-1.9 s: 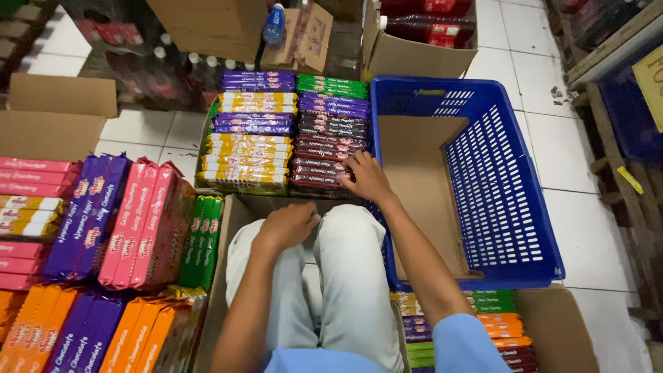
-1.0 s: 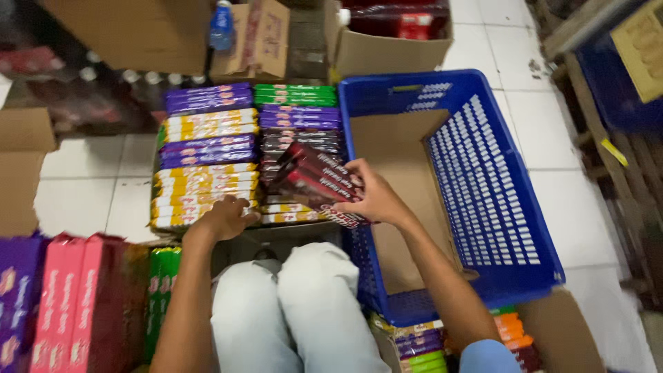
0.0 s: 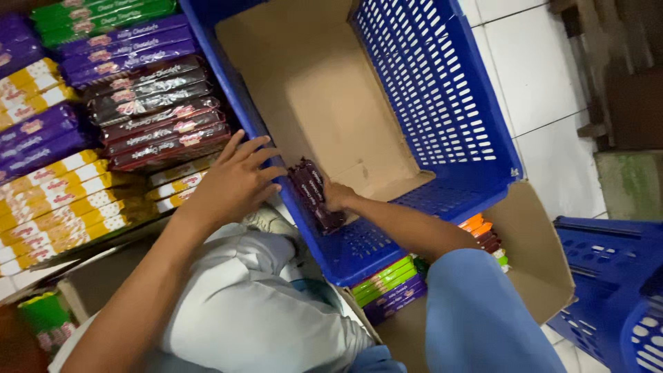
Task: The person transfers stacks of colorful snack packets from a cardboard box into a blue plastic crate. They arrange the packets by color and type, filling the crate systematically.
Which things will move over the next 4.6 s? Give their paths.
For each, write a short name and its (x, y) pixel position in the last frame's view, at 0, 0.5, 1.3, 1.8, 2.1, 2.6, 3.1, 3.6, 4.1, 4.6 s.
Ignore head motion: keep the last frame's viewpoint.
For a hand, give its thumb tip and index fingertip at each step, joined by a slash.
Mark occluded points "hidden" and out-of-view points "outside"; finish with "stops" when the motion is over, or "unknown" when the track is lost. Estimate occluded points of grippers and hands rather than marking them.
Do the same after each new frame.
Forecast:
maroon wafer packet stack: (168, 137) (168, 137) (168, 137) (168, 137) (168, 137) (168, 137) (146, 136) (253, 132) (350, 167) (342, 184)
left hand: (280, 191)/(279, 177) (279, 193)/(274, 168) (280, 193)/(272, 170) (277, 194)/(272, 169) (256, 189)/(259, 153) (110, 185)/(77, 167) (110, 183)/(80, 165) (133, 175)/(112, 160) (279, 194)/(281, 178) (278, 201)/(283, 181)
right hand: (320, 209)/(326, 181) (309, 208)/(322, 180) (315, 200)/(316, 179) (321, 204)/(325, 179) (334, 192)/(328, 159) (184, 158)/(161, 129) (183, 158)/(144, 117) (262, 164)/(268, 101) (341, 180)/(359, 152) (321, 167)/(320, 134)

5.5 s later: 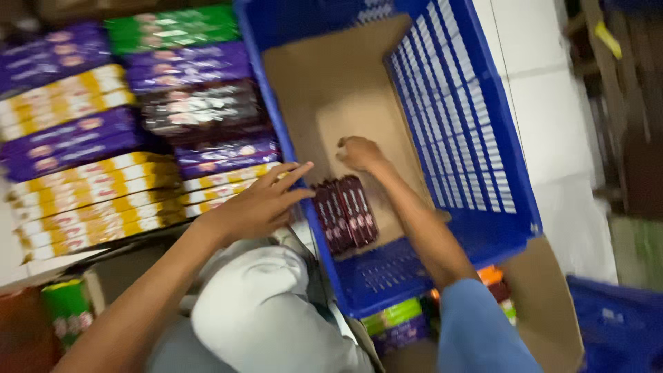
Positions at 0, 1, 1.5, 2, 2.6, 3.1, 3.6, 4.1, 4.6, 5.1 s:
dark brown wafer packet stack: (201, 108) (177, 107) (167, 125) (389, 164) (380, 206) (376, 207) (382, 201) stops
left hand: (287, 215)/(307, 197) (137, 162)/(121, 130) (141, 158)/(117, 129) (294, 208)/(302, 175) (317, 224)/(313, 201) (315, 227)/(309, 204) (316, 225)/(317, 203) (162, 137)/(153, 116) (148, 141)/(118, 114) (146, 140)/(118, 115)
right hand: (336, 154)/(340, 147) (209, 129)/(186, 91) (188, 152)/(178, 101) (391, 163)/(404, 155) (372, 217)/(385, 190) (376, 209)/(376, 180) (387, 195)/(391, 171) (236, 105)/(226, 90) (190, 92)/(176, 38) (212, 101)/(199, 54)

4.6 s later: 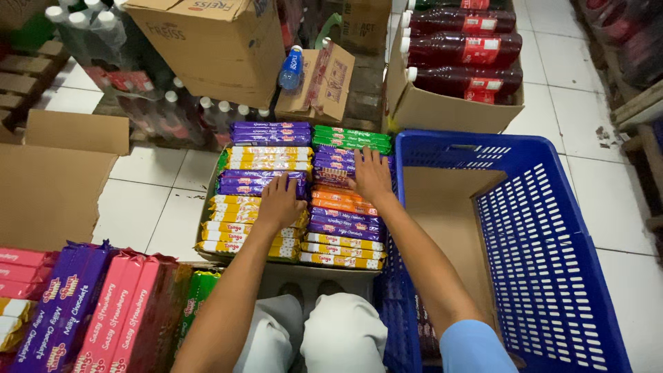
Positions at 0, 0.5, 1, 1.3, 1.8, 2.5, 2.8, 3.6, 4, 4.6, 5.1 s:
purple wafer packet stack: (347, 163) (348, 172) (382, 196) (491, 280) (477, 317) (471, 323) stops
green wafer packet stack: (352, 140) (352, 140) (352, 140) (352, 140) (352, 140) (352, 140) (352, 140) (348, 143) (345, 144) (356, 165) (513, 284)
left hand: (305, 205)/(294, 182) (306, 204)/(295, 183) (334, 203)/(331, 192) (415, 277)/(416, 263) (429, 308)/(422, 285) (419, 309)/(417, 287) (425, 309)/(423, 286) (306, 198)/(300, 177) (305, 197)/(298, 176) (308, 200)/(301, 178) (414, 269)/(421, 247)
right hand: (349, 183)/(357, 151) (356, 193)/(362, 162) (396, 213)/(405, 173) (502, 294)/(515, 269) (473, 326)/(492, 307) (481, 332)/(484, 317) (492, 315)/(492, 305) (363, 168)/(366, 146) (359, 162)/(362, 125) (356, 176)/(374, 152) (531, 290)/(539, 279)

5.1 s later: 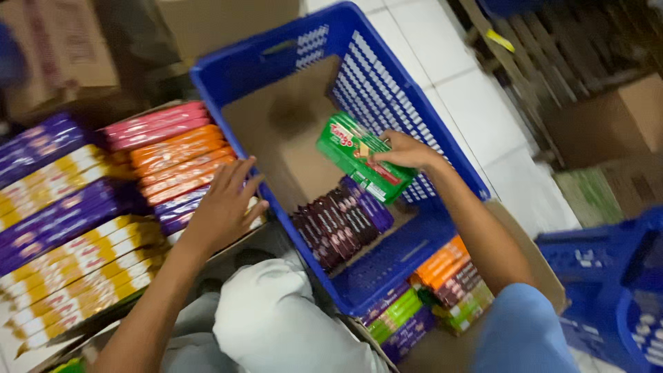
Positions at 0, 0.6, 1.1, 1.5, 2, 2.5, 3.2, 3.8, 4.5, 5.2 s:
green wafer packet stack: (366, 159) (385, 192) (380, 186) (377, 179) (381, 194) (383, 192) (381, 194) (372, 187) stops
yellow and white wafer packet stack: (54, 186) (54, 186) (54, 186) (54, 186) (54, 186) (54, 186) (54, 186) (54, 186) (76, 174) (76, 178)
left hand: (266, 205)/(262, 179) (303, 219)/(295, 204) (301, 220)/(294, 205) (301, 220)/(294, 206) (302, 219)/(293, 206) (301, 219)/(293, 205) (299, 220)/(291, 206) (137, 212)/(137, 209) (64, 238)/(36, 232) (60, 241)/(34, 242)
right hand: (374, 157)/(380, 143) (385, 204)/(396, 183) (380, 195)/(390, 175) (377, 190)/(388, 170) (392, 196)/(391, 187) (393, 199)/(394, 186) (392, 195)/(390, 180) (231, 170)/(240, 171) (75, 194)/(54, 165) (72, 196)/(47, 166)

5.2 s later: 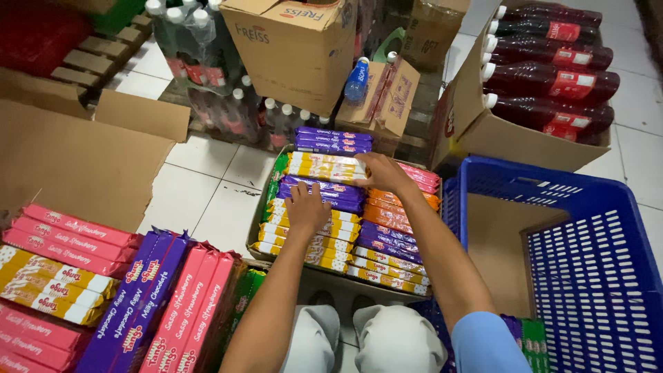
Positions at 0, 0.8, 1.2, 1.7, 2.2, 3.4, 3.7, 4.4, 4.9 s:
yellow and white wafer packet stack: (326, 167) (549, 274) (497, 279) (453, 256) (444, 272) hidden hidden hidden hidden
purple wafer packet stack: (334, 142) (334, 142) (334, 142) (334, 142) (334, 142) (334, 142) (331, 150) (329, 149) (502, 241)
left hand: (329, 204)/(317, 195) (414, 233)/(408, 213) (481, 300)/(488, 273) (467, 302)/(472, 272) (463, 301)/(472, 271) (365, 207)/(360, 199) (328, 200)/(319, 190) (331, 200)/(321, 185) (412, 234)/(410, 212)
right hand: (353, 185)/(354, 160) (592, 304)/(599, 298) (506, 286)/(518, 299) (442, 285)/(465, 280) (443, 287)/(455, 277) (411, 188)/(411, 183) (355, 172)/(358, 143) (345, 171)/(350, 139) (518, 264)/(526, 219)

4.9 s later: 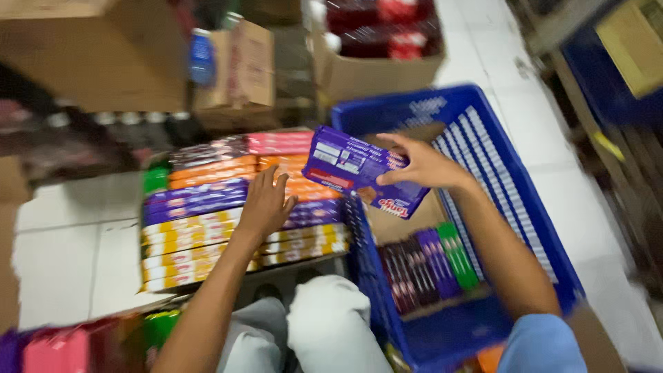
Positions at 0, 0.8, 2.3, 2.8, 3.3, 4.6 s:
purple wafer packet stack: (365, 172) (382, 196) (375, 204) stops
purple wafer packet stack: (197, 200) (197, 200) (197, 200) (192, 198) (197, 175) (394, 208)
left hand: (295, 197)/(286, 176) (373, 233)/(370, 203) (194, 218)/(186, 221) (186, 240)/(162, 237) (177, 241)/(160, 235) (365, 236)/(365, 210)
right hand: (378, 189)/(376, 142) (378, 211)/(396, 199) (241, 202)/(234, 186) (201, 202)/(192, 181) (216, 195)/(208, 159) (389, 220)/(404, 208)

